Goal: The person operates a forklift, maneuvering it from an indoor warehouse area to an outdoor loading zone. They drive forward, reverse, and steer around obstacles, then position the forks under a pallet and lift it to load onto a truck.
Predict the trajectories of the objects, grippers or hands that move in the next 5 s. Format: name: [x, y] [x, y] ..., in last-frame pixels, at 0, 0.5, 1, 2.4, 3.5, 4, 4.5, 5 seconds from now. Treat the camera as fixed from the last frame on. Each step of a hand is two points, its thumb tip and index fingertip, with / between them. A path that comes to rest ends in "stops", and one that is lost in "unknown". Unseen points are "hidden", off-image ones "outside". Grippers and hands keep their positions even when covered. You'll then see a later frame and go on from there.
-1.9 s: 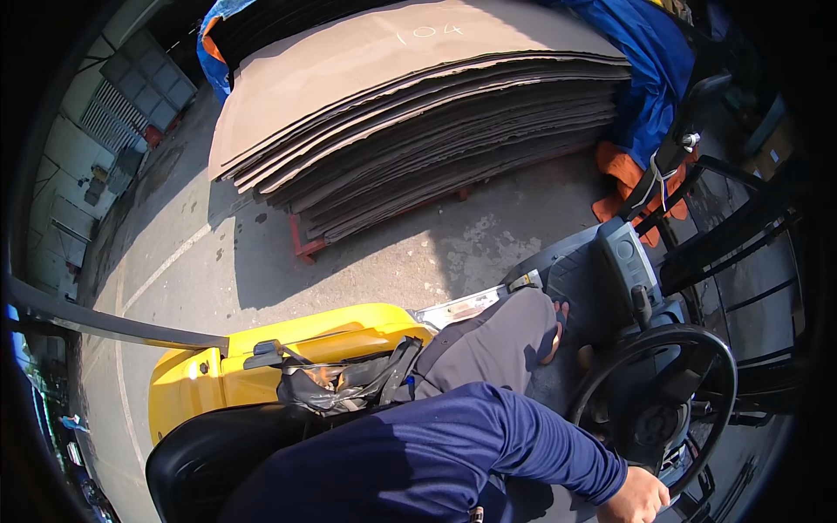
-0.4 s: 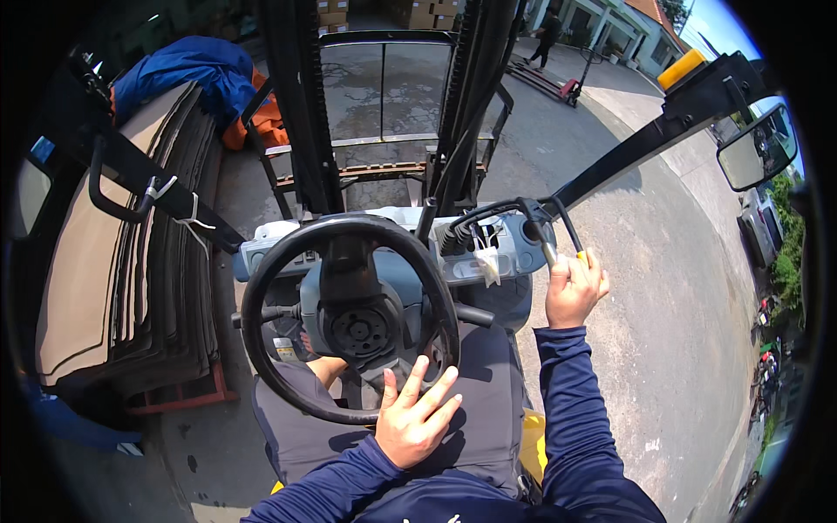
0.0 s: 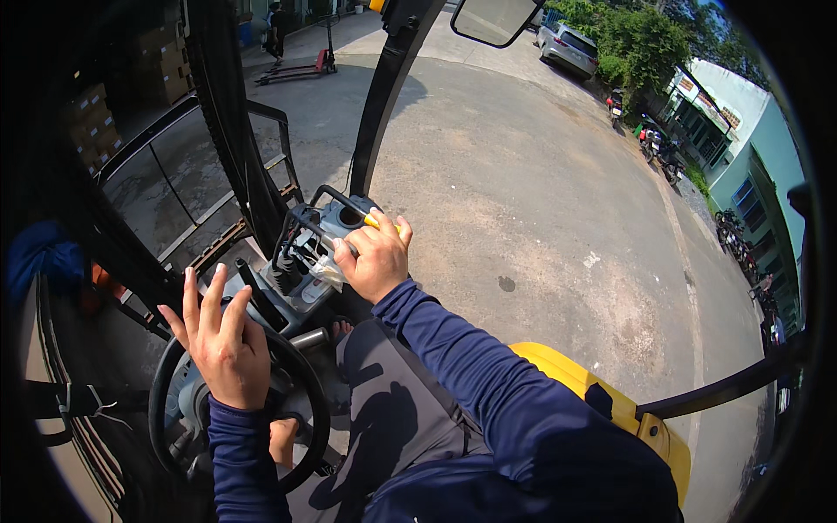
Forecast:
black steering wheel: [239, 408] [260, 390] [255, 376] [280, 372] [319, 240] [285, 170] [227, 185] [222, 173]
control lever with yellow knob: [382, 225] [411, 219] [459, 145] stops
control lever with gray handle: [335, 246] [335, 246] [335, 246] [356, 183] [413, 108] [362, 92] [317, 81] [281, 70]
left hand: [232, 319]/[243, 295] [285, 298]/[291, 284] [320, 446]/[325, 432] [205, 401]/[183, 373] [431, 187]/[422, 185] [248, 175]/[238, 168] [188, 198]/[186, 181] [293, 142]/[292, 131]
right hand: [335, 245]/[351, 249] [386, 247]/[394, 220] [351, 268]/[342, 273] [356, 225]/[355, 188] [395, 140]/[391, 128] [379, 99]/[379, 93] [330, 128]/[328, 120] [295, 117]/[295, 109]

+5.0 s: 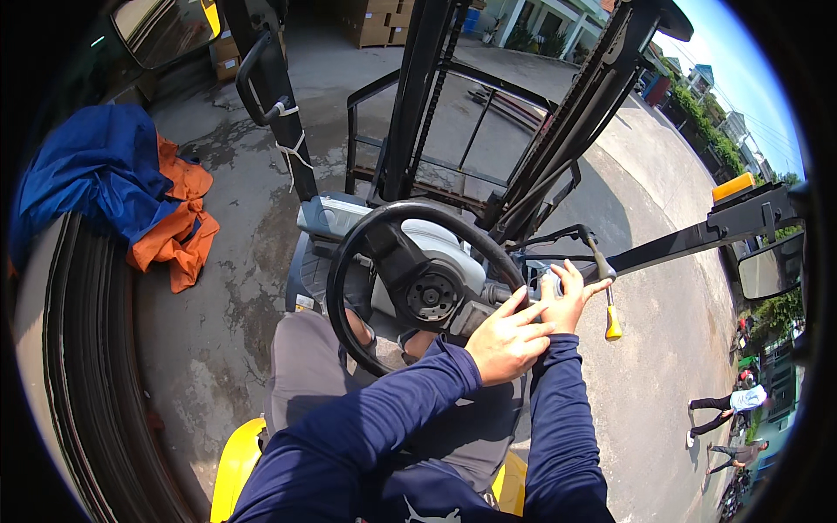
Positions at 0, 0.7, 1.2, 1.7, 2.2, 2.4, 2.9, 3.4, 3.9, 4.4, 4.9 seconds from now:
black steering wheel: [429, 292] [431, 205] [439, 165] [462, 136] [463, 128] [460, 120] [461, 93] [477, 155] [518, 129] [523, 127] [442, 89]
control lever with gray handle: [603, 265] [581, 203] [576, 171] [575, 149] [567, 135] [561, 128] [550, 109] [570, 184] [578, 158] [563, 161] hidden
left hand: [534, 354]/[544, 342] [429, 284]/[446, 271] [510, 198]/[522, 193] [479, 92]/[486, 91] [510, 157]/[510, 156] [513, 132]/[513, 130] [447, 55]/[453, 53] [466, 111]/[470, 110] [509, 98]/[512, 98] [505, 108]/[508, 107] [435, 95]/[435, 99]
right hand: [544, 279]/[551, 269] [532, 209]/[537, 205] [531, 174]/[536, 172] [534, 148]/[539, 148] [535, 134]/[537, 135] [529, 129]/[532, 130] [538, 110]/[545, 111] [565, 184]/[568, 191] [574, 159]/[579, 161] [562, 158]/[568, 164] [438, 116]/[444, 120]

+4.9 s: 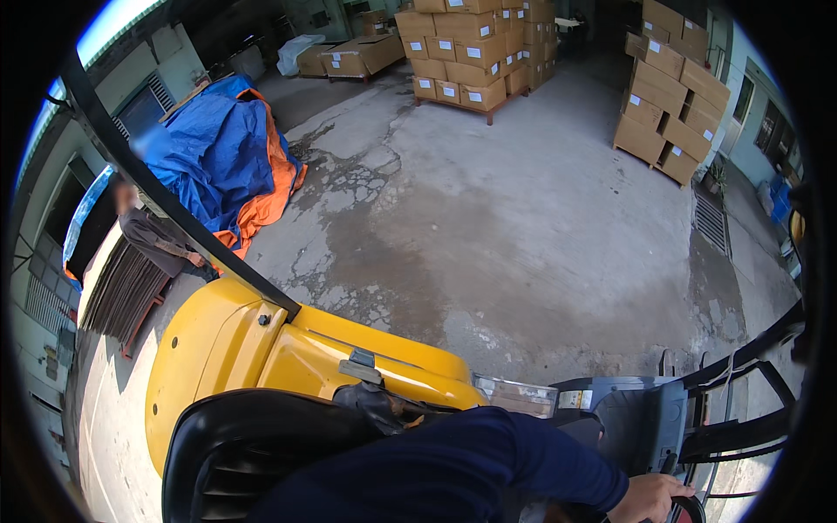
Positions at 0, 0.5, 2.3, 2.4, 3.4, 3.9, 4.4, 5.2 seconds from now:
black steering wheel: [683, 510] [598, 283] [651, 365] [651, 365] [651, 365] [651, 365] [651, 365] [657, 360]
left hand: outside/[647, 522] [582, 331]/[582, 323] [669, 476]/[675, 463] [679, 472]/[684, 460] unknown
right hand: [631, 505]/[636, 500] [569, 332]/[577, 330] [651, 495]/[651, 489] [655, 502]/[654, 496] [719, 475]/[720, 476] [715, 458]/[715, 460] [718, 454]/[717, 455] [720, 460]/[721, 461]

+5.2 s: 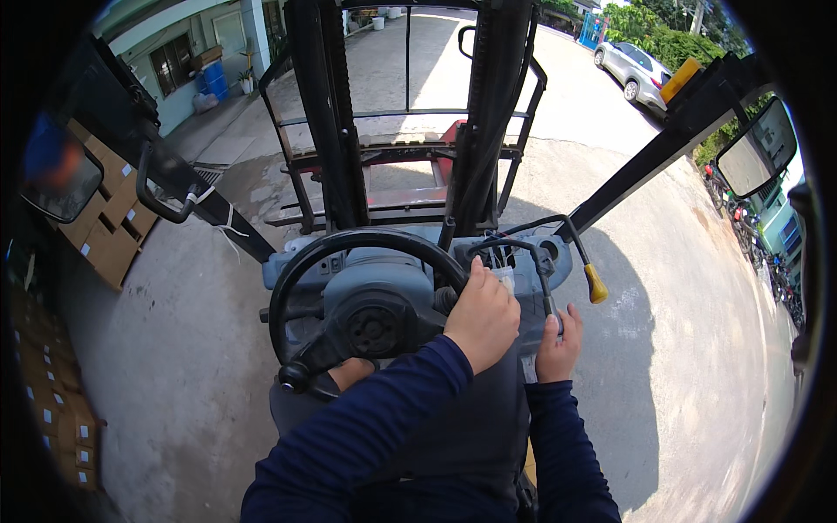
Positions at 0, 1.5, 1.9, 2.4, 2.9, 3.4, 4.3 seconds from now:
control lever with yellow knob: [595, 284] [571, 287] [568, 301] [560, 300] [561, 305] [563, 309] [562, 296]
control lever with gray handle: [553, 315] [548, 266] stops
left hand: [507, 334]/[496, 302] [493, 319]/[481, 294] [491, 405]/[478, 383] [462, 426]/[451, 413] [447, 424]/[439, 409] [460, 429]/[450, 400] [455, 320]/[437, 304]
right hand: [548, 323]/[554, 315] [548, 300]/[568, 269] [537, 324]/[563, 287] [525, 327]/[551, 293] [517, 327]/[542, 293] [520, 337]/[548, 303] [512, 310]/[534, 279]

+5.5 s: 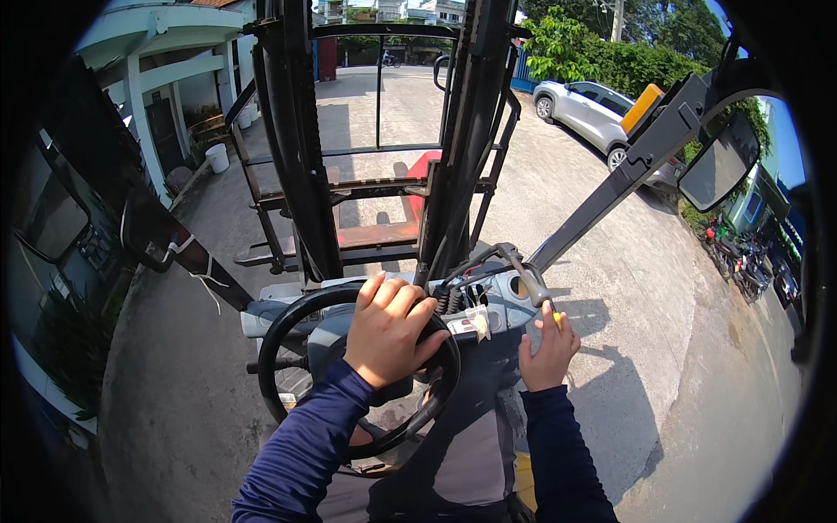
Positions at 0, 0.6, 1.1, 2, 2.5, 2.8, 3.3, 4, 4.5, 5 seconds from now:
left hand: [439, 333]/[431, 303] [484, 318]/[486, 292] [454, 326]/[452, 296] [343, 330]/[316, 291] [322, 344]/[286, 294] [300, 356]/[262, 315] [300, 288]/[286, 309] [341, 479]/[341, 465] outside outside
right hand: [527, 338]/[549, 304] [557, 326]/[574, 293] [537, 330]/[554, 299] [518, 348]/[537, 314] [527, 334]/[544, 301] [517, 333]/[534, 299] [511, 336]/[528, 300] [508, 337]/[527, 302] [527, 330]/[546, 298] [528, 325]/[546, 293]

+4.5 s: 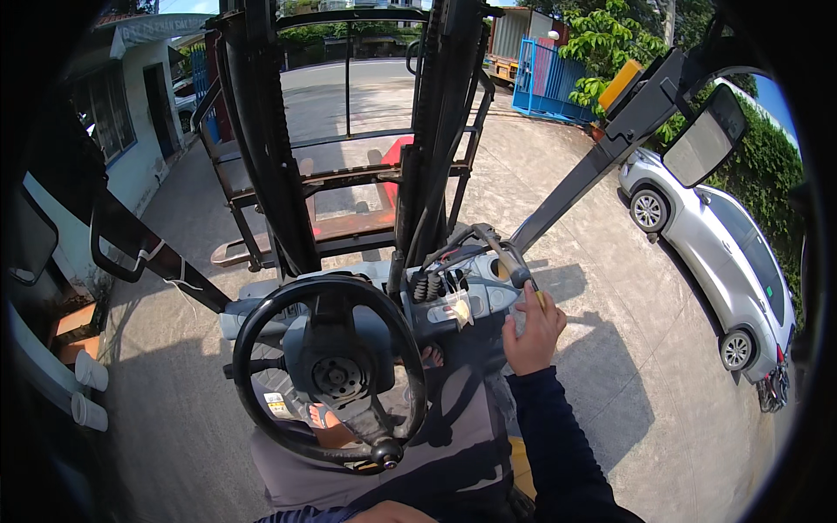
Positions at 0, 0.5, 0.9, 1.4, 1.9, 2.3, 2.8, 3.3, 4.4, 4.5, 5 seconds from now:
control lever with yellow knob: [540, 301] [540, 301] [540, 301] [540, 301] [540, 301] [540, 301] [550, 294] [572, 288] [540, 311] [537, 311] [506, 339]
control lever with gray handle: [517, 272] [517, 272] [517, 272] [517, 272] [517, 272] [521, 301] [514, 294] [523, 293] [513, 296] [516, 297] [520, 307]
left hand: outside outside outside outside outside [426, 426]/[423, 376] [445, 464]/[455, 438] [441, 470]/[458, 454] [268, 322]/[274, 300] [269, 321]/[275, 301] [369, 371]/[362, 364]
right hand: [512, 319]/[530, 283] [513, 313]/[530, 278] [512, 315]/[529, 279] [494, 329]/[509, 294] [490, 340]/[508, 302] [504, 320]/[533, 291] [536, 308]/[550, 293] [572, 304]/[583, 286] [503, 323]/[519, 305] [502, 320]/[518, 304] [473, 340]/[489, 326]

